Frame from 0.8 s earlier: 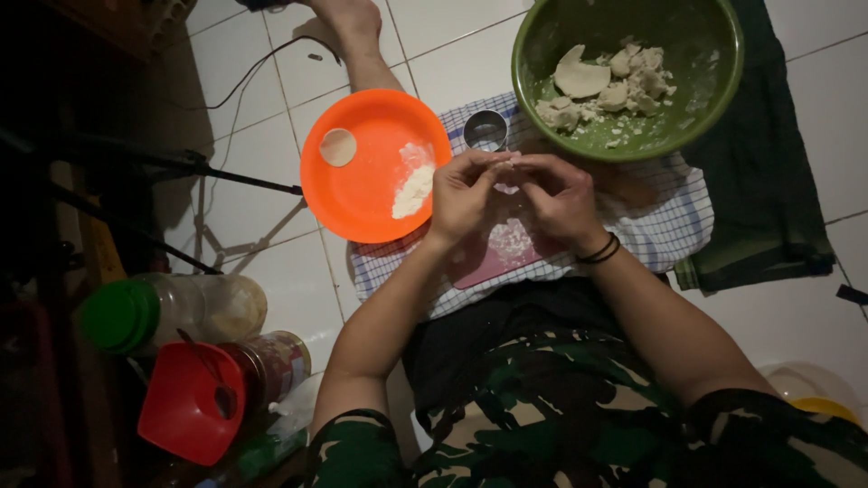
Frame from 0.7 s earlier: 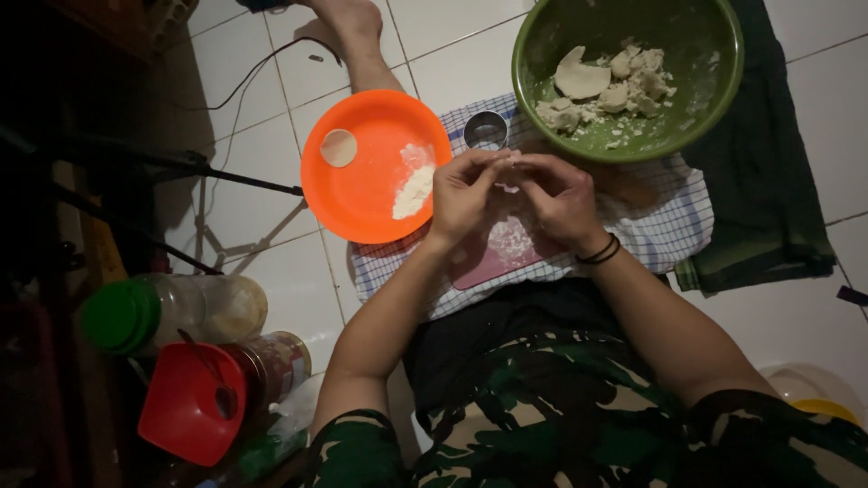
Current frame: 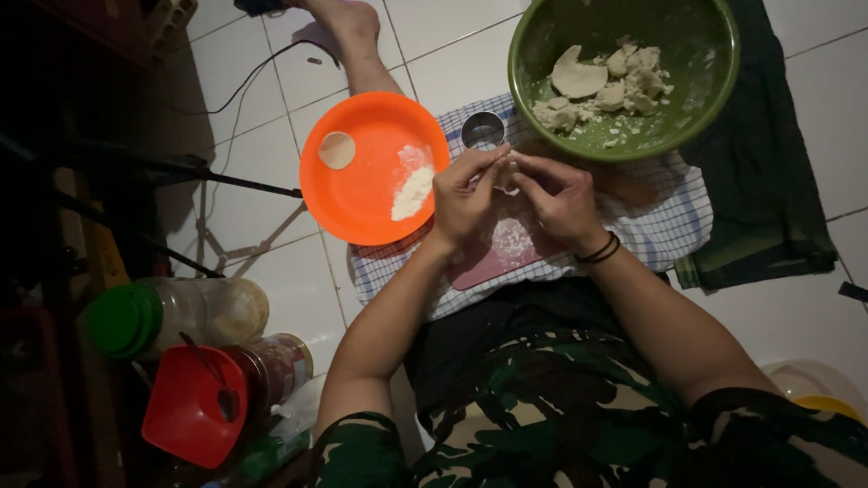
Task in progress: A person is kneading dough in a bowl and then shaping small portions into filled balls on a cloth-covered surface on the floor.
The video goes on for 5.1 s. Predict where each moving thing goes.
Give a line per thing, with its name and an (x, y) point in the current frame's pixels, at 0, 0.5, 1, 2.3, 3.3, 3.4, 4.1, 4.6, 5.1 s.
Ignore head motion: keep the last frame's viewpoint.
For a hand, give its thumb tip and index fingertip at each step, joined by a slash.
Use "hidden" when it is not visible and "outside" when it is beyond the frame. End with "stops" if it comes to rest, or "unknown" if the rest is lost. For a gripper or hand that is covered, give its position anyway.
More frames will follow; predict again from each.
left hand: (508, 162)/(512, 150) (509, 168)/(500, 138) (509, 161)/(504, 144) (513, 169)/(509, 157) (514, 172)/(512, 152) (515, 169)/(512, 157) (514, 162)/(509, 152) (515, 174)/(508, 165) (496, 155)/(491, 141)

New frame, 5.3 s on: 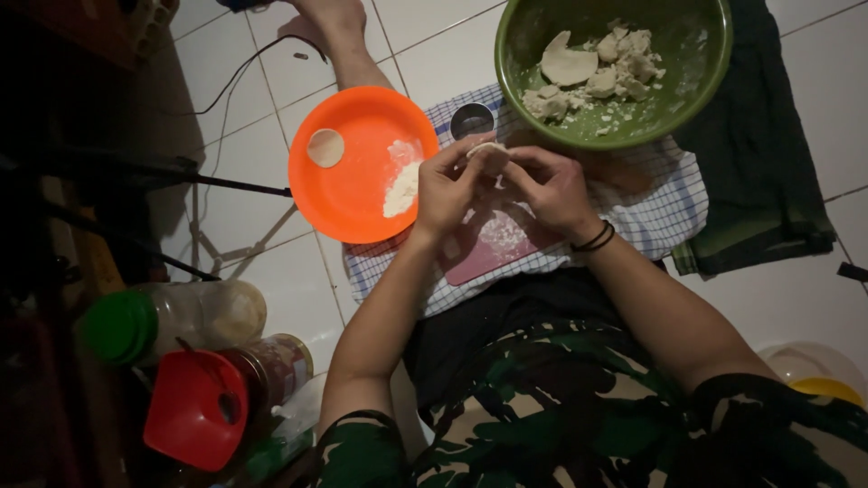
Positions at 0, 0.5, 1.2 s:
left hand: (492, 150)/(492, 141) (500, 161)/(485, 134) (500, 224)/(488, 123)

